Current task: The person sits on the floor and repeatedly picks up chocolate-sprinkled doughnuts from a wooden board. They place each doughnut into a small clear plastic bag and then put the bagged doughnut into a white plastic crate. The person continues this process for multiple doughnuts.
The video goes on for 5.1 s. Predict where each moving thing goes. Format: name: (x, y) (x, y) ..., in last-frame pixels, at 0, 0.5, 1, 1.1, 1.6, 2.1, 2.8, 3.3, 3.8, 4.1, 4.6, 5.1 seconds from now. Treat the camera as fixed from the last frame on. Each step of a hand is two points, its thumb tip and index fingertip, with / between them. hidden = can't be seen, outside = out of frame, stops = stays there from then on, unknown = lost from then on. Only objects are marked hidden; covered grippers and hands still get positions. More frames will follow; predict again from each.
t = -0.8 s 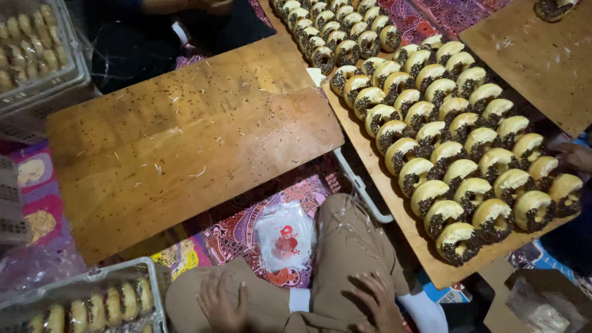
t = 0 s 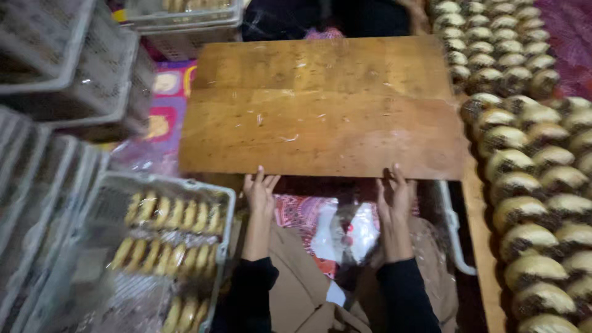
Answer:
empty wooden board: (319, 106) (301, 49) (103, 49) (105, 67) (103, 63) (115, 63) (138, 104) stops
stack of clear plastic bags: (346, 231) (346, 231) (346, 231) (346, 231) (346, 231) (346, 231) (346, 231) (346, 231) (346, 231) (337, 227) stops
left hand: (259, 167)/(257, 163) (215, 143)/(221, 141) (93, 106)/(101, 91) (86, 106)/(91, 90) (35, 106)/(39, 103) (32, 106)/(55, 104) (267, 224)/(263, 212) (274, 229)/(271, 218) (316, 225)/(305, 219) (318, 234)/(310, 233) (319, 235)/(309, 219) (323, 236)/(321, 216)
right hand: (395, 167)/(402, 163) (247, 91)/(263, 75) (96, 159)/(47, 98) (172, 207)/(137, 181) (316, 297)/(310, 280) (324, 277)/(315, 260) (330, 243)/(326, 235) (331, 276)/(328, 268) (351, 237)/(356, 223) (342, 228)/(344, 217) (342, 230)/(351, 208) (340, 229)/(345, 206)

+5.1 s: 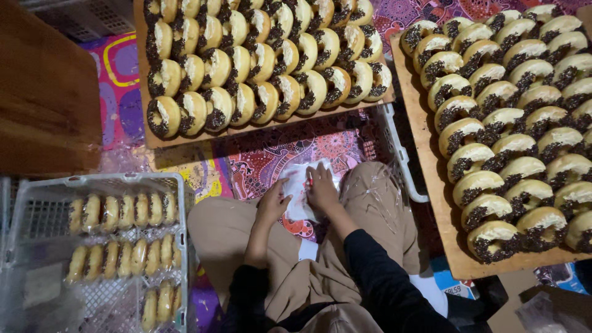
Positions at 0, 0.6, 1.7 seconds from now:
left hand: (292, 197)/(286, 178) (292, 205)/(284, 180) (304, 204)/(284, 187)
right hand: (307, 187)/(307, 164) (312, 201)/(314, 173) (309, 195)/(322, 168)

